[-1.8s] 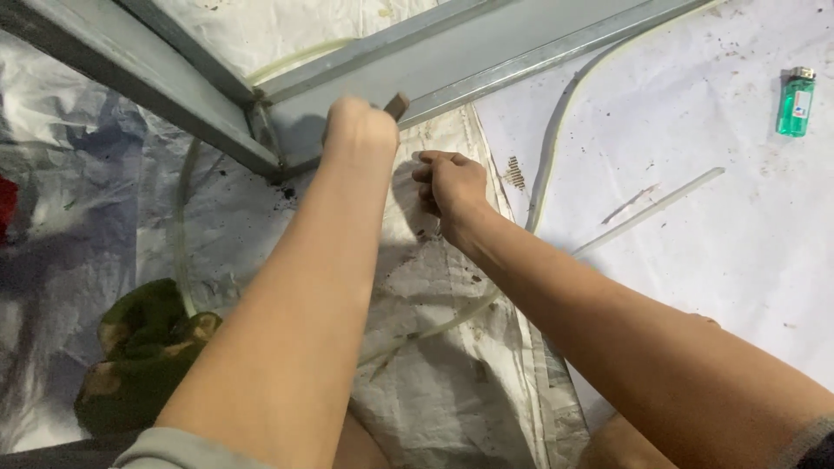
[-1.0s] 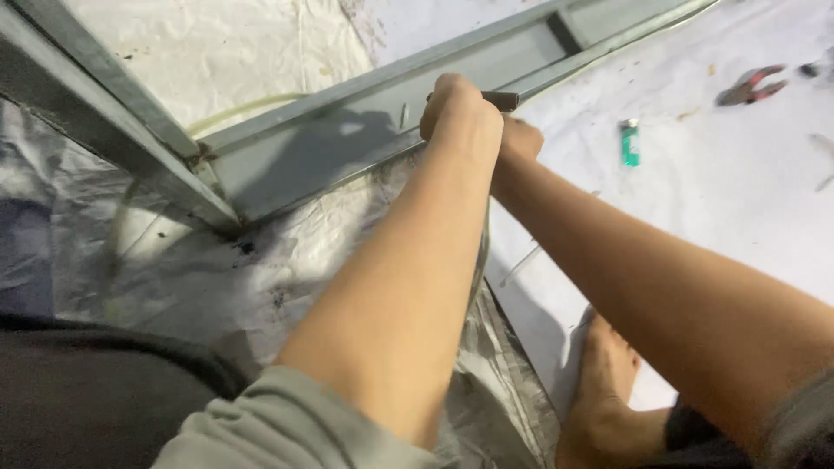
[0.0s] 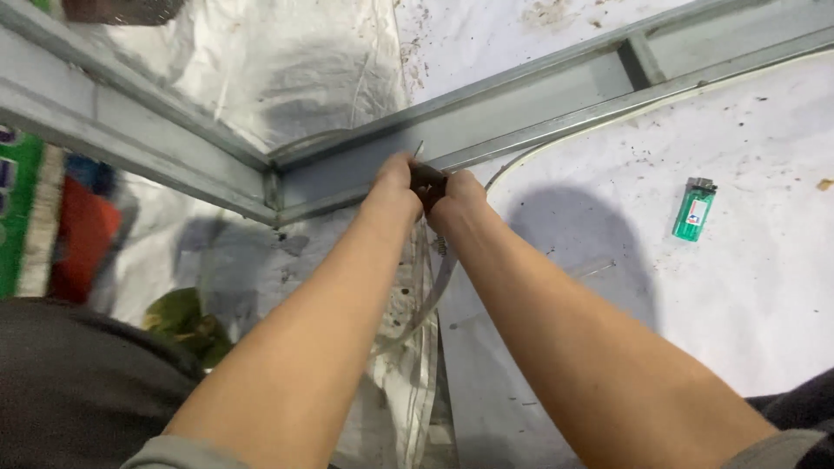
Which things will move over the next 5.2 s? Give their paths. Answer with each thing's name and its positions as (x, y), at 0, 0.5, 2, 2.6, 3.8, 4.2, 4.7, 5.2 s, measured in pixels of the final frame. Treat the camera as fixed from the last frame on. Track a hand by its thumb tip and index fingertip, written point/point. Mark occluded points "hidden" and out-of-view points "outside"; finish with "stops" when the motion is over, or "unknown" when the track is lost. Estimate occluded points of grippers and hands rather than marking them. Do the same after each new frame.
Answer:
folded brown sandpaper: (425, 177) (428, 172) (432, 174) (470, 164) (518, 144) (461, 166) (520, 141) (473, 161)
long white flexible LED strip: (459, 221) (439, 206) (443, 199) (475, 208) (485, 216) (483, 208) stops
left hand: (419, 163)/(422, 172) (423, 152)/(419, 160) (437, 183)/(427, 187) (462, 170)/(462, 166) (521, 142)/(503, 150) (467, 168)/(445, 176) (526, 142)/(506, 133) (479, 163)/(456, 167)
right hand: (453, 174)/(455, 179) (449, 179)/(445, 178) (449, 203)/(439, 190) (466, 218)/(464, 211) (474, 219)/(476, 216) stops

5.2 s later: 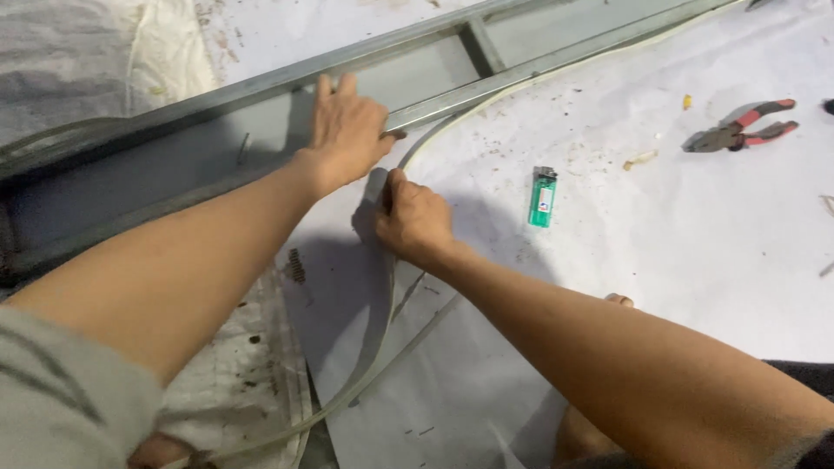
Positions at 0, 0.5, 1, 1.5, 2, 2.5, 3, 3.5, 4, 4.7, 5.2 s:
folded brown sandpaper: (392, 134) (339, 155) (344, 154) (386, 128) (313, 122) (360, 149) (357, 148) (394, 128) (439, 117) (447, 119) (470, 101)
long white flexible LED strip: (395, 195) (395, 202) (390, 200) (390, 200) (379, 198) (375, 202) (375, 202) (375, 202) (415, 195) (426, 191) (421, 191)
left hand: (400, 137)/(372, 143) (364, 153)/(335, 161) (357, 160)/(332, 162) (394, 134)/(367, 140) (335, 118)/(313, 113) (381, 135)/(382, 123) (374, 138)/(371, 142) (394, 126)/(384, 124) (422, 107)/(421, 107) (426, 106)/(433, 109) (468, 103)/(449, 93)
right hand: (387, 215)/(394, 201) (385, 211)/(393, 202) (381, 210)/(391, 202) (389, 212)/(394, 202) (374, 173)/(376, 184) (395, 125)/(388, 128) (392, 139)/(385, 125) (400, 188)/(408, 163) (405, 206)/(406, 196) (405, 210)/(410, 203) (401, 209)/(405, 203)

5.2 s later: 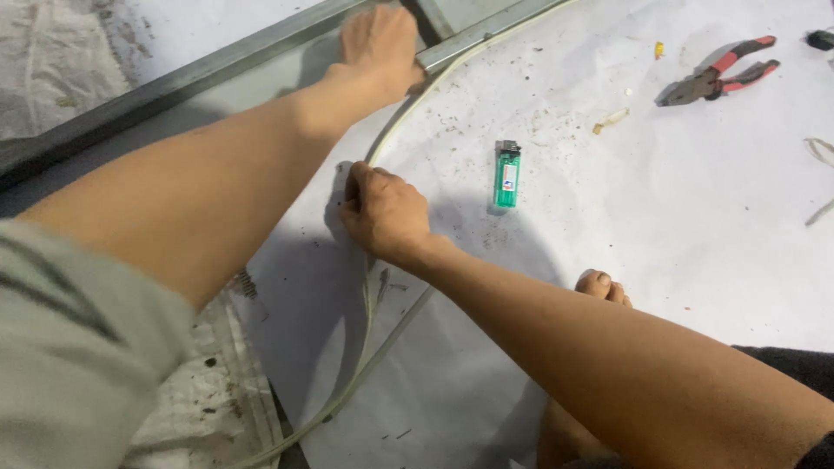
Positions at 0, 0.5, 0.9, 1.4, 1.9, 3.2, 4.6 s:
folded brown sandpaper: (418, 76) (419, 74) (295, 150) (336, 121) (194, 199) (272, 158) hidden
long white flexible LED strip: (362, 189) (361, 192) (356, 201) (351, 198) (347, 205) (337, 211) (336, 221)
left hand: (417, 78)/(394, 69) (410, 70)/(399, 63) (306, 154)/(275, 137) (335, 126)/(314, 116) (214, 208)/(167, 194) (286, 159)/(247, 153) outside

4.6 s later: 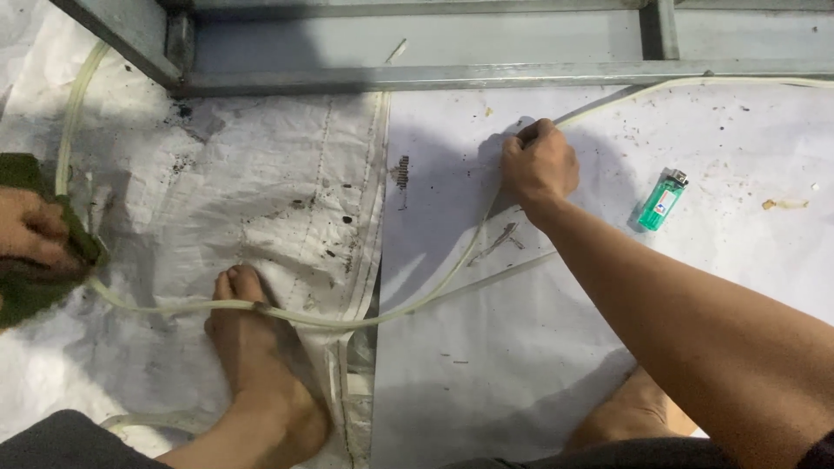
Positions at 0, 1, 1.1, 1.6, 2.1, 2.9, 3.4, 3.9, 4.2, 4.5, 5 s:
green patterned cloth: (36, 248) (209, 56) outside (594, 49) (586, 13) (445, 19) (236, 49) (553, 56) (589, 34) (540, 36) (316, 48)
left hand: (236, 257)/(207, 244) (244, 268)/(256, 271) (245, 262)/(262, 275) (641, 54)/(652, 38) (635, 73)/(651, 49) (492, 86)/(510, 53) (277, 60)/(292, 56) (632, 61)/(638, 29) (631, 83)/(638, 48) (580, 83)/(601, 48) (367, 95)/(382, 52)

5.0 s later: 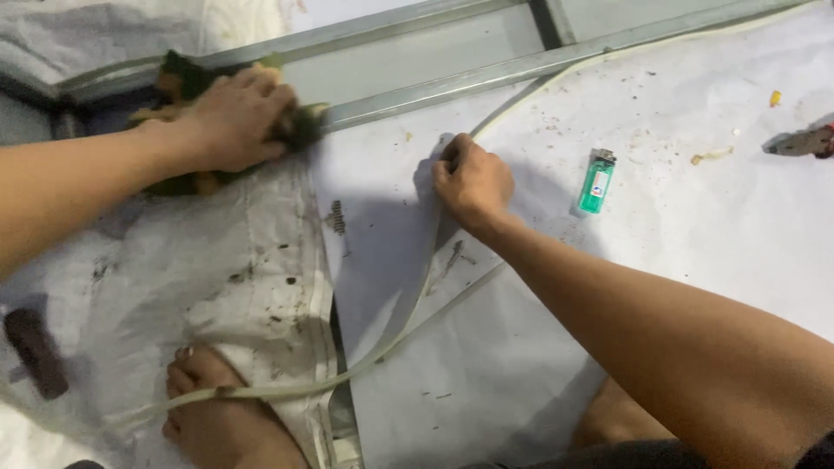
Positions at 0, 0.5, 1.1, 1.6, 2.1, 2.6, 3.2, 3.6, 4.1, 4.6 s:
green patterned cloth: (215, 120) (109, 155) (125, 167) (68, 158) (20, 320) (44, 216) outside stops
long white flexible LED strip: (455, 159) (459, 155) (460, 158) (463, 156) (464, 157) (466, 155) (467, 150) (440, 143) (418, 134) (408, 129)
left hand: (284, 150)/(289, 104) (121, 171)/(138, 139) (222, 348)/(201, 344) (213, 371)/(189, 358) (179, 359)/(197, 359) (179, 366)/(200, 366) (219, 246)/(211, 268) (444, 165)/(428, 148) (422, 145)/(417, 136) (417, 125)/(417, 124)
right hand: (445, 163)/(447, 163) (443, 162)/(445, 161) (454, 160)/(457, 155) (449, 160)/(452, 160) (450, 162)/(452, 162) (450, 161)/(452, 161) (448, 155)/(450, 149) (439, 140)/(444, 135) (553, 98)/(565, 82) (512, 89)/(523, 85)

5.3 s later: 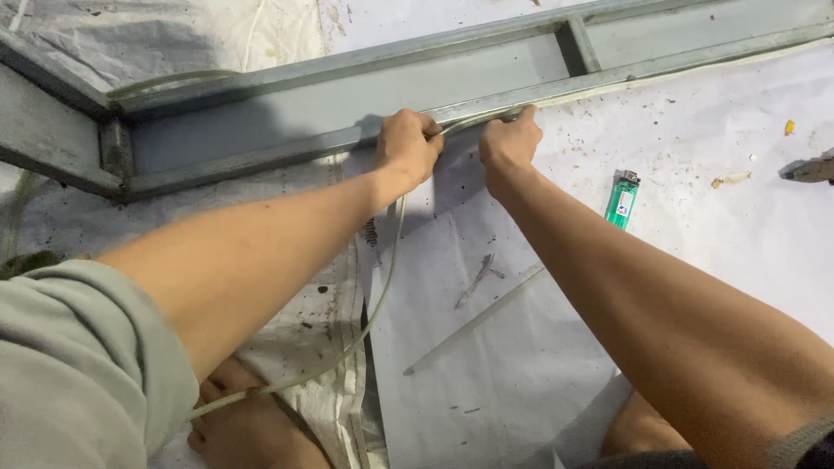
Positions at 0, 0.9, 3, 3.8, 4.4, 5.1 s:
green lighter: (622, 201) hidden (592, 143) (570, 145) (549, 157) (521, 148)
long translucent glue stick: (478, 317) (478, 317) (478, 317) (518, 288) (456, 191) (496, 138)
long white flexible LED strip: (425, 143) (424, 143) (429, 192) stops
right hand: (499, 133)/(526, 112) (607, 164)/(623, 158) (585, 149)/(594, 139) (562, 155)/(573, 140) (540, 151)/(552, 142) (529, 104)/(530, 111)

